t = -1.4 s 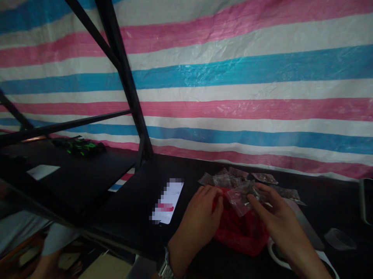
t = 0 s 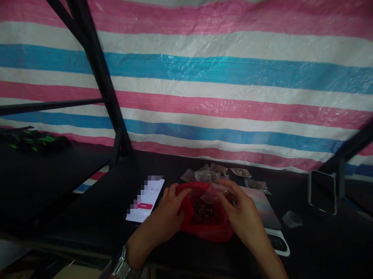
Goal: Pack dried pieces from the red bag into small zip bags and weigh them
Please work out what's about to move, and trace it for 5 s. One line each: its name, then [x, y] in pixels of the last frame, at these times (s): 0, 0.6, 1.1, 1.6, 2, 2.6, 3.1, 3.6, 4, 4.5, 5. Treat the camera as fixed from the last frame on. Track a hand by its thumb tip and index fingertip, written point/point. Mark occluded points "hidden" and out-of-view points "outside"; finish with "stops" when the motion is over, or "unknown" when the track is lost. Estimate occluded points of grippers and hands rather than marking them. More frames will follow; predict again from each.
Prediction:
small clear zip bag: [214, 194] [212, 197] [235, 186] [280, 193] [282, 193] [289, 194] stops
small clear zip bag: [256, 185] [256, 185] [256, 185] [256, 185] [253, 180] [232, 187] [230, 187] [219, 185] [201, 182] [211, 190] [214, 195]
left hand: [178, 211]/[193, 190] [180, 194]/[192, 183] [186, 195]/[191, 187] [178, 187]/[184, 178] [178, 183]/[181, 175] [218, 190]/[219, 198] [221, 189]/[216, 198] [206, 188]/[206, 196] [204, 185]/[204, 180] [208, 200]/[211, 182] [189, 211]/[200, 187]
right hand: [217, 191]/[215, 182] [216, 186]/[218, 185] [246, 179]/[248, 175] [285, 192]/[285, 188] [251, 182]/[251, 177] [236, 188]/[230, 182] [219, 192]/[218, 193] [217, 184]/[215, 189] [207, 198]/[200, 203] [210, 195]/[209, 180] [211, 197]/[209, 194]

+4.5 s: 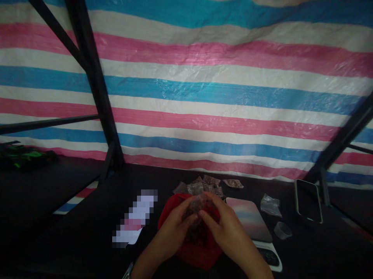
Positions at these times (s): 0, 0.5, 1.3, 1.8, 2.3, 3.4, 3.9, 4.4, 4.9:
small clear zip bag: [197, 204] [201, 209] [200, 208] [272, 200] hidden hidden hidden hidden hidden
small clear zip bag: [233, 184] [233, 184] [233, 184] [233, 184] [233, 184] [196, 191] [197, 202] [194, 194] [186, 201]
left hand: [199, 214]/[203, 195] [181, 227]/[192, 201] [179, 217]/[190, 203] [176, 200]/[180, 196] [182, 213]/[188, 203] [198, 197]/[196, 210] [202, 205]/[195, 215] [191, 203]/[189, 200] [193, 205]/[183, 184]
right hand: [202, 209]/[200, 193] [203, 211]/[201, 207] [204, 202]/[204, 195] [273, 196]/[272, 190] [255, 196]/[255, 191] [204, 208]/[194, 201] [198, 209]/[195, 216] [199, 203]/[195, 208] [204, 215]/[196, 218]

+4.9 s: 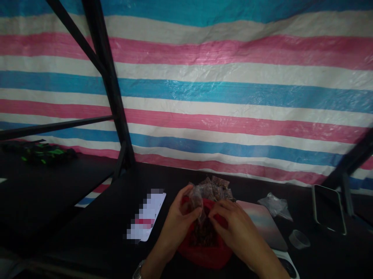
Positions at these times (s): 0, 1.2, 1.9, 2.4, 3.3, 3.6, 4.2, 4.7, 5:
small clear zip bag: [197, 203] [201, 210] [207, 210] [214, 206] [267, 201] hidden hidden hidden hidden
small clear zip bag: hidden hidden hidden hidden [222, 196] [220, 194] [210, 188] [216, 197] [218, 196]
left hand: [204, 208]/[193, 186] [203, 219]/[201, 190] [204, 208]/[209, 204] [202, 208]/[208, 209] [183, 196]/[190, 198] [186, 198]/[195, 202] [202, 200]/[207, 197] [213, 210]/[209, 224] [210, 200]/[203, 211]
right hand: [214, 218]/[207, 220] [209, 208]/[208, 212] [215, 200]/[216, 206] [222, 199]/[222, 190] [267, 195]/[262, 196] [225, 190]/[228, 194] [214, 181]/[215, 170] [209, 207]/[213, 194] [218, 208]/[214, 196]

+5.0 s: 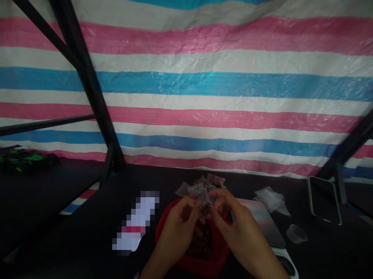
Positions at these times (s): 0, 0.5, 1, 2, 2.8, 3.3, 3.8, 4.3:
small clear zip bag: [204, 204] [199, 214] [195, 216] [205, 220] [202, 221] [201, 231] [199, 220] [197, 229]
left hand: [202, 202]/[196, 214] [201, 205]/[194, 193] [206, 225]/[202, 194] [206, 232]/[201, 197] [205, 225]/[205, 198] [193, 228]/[205, 204] [190, 218]/[200, 201] [194, 204]/[199, 202]
right hand: [212, 210]/[207, 197] [212, 230]/[202, 235] [206, 222]/[203, 201] [205, 219]/[201, 194] [205, 212]/[201, 196] [213, 213]/[208, 207] [214, 204]/[212, 209] [212, 203]/[210, 209]

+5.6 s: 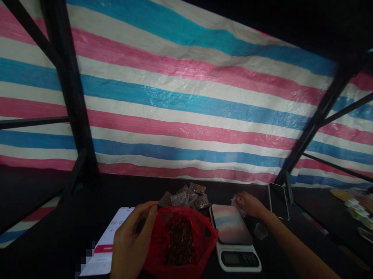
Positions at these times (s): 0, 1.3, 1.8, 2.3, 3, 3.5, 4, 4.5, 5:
small clear zip bag: hidden [180, 204] [184, 214] [174, 214] [185, 210] stops
left hand: [156, 209]/[156, 206] [186, 211]/[180, 220] [179, 208]/[181, 221] [178, 210]/[171, 197] [183, 234]/[183, 202] [184, 231]/[184, 203] [180, 228]/[181, 201] [176, 219]/[181, 204] [176, 218]/[179, 206]
right hand: [238, 200]/[237, 202] [184, 217]/[180, 215] [188, 209]/[184, 212] [191, 226]/[186, 229] [187, 216]/[183, 201] [190, 213]/[186, 201] [185, 214]/[181, 209] [187, 220]/[184, 202] [190, 217]/[186, 200]

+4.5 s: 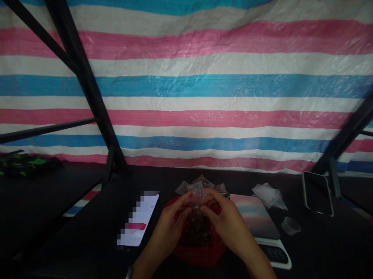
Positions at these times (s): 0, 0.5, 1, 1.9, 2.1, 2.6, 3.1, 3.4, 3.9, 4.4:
small clear zip bag: [198, 199] [198, 200] [197, 200] [203, 200] [211, 203] [260, 192] hidden hidden hidden hidden
small clear zip bag: [220, 188] [220, 188] [220, 188] [220, 188] [220, 188] [220, 188] [218, 185] [216, 183] [192, 198] [200, 200]
left hand: [191, 206]/[195, 192] [190, 205]/[194, 193] [191, 206]/[196, 197] [193, 205]/[194, 197] [198, 205]/[198, 193] [175, 198]/[178, 192] [177, 208]/[187, 208] [179, 204]/[187, 203] [195, 199]/[195, 209] [200, 202]/[196, 213]
right hand: [202, 208]/[198, 190] [205, 204]/[200, 188] [203, 209]/[195, 187] [209, 200]/[208, 180] [218, 192]/[219, 179] [268, 190]/[259, 185] unknown

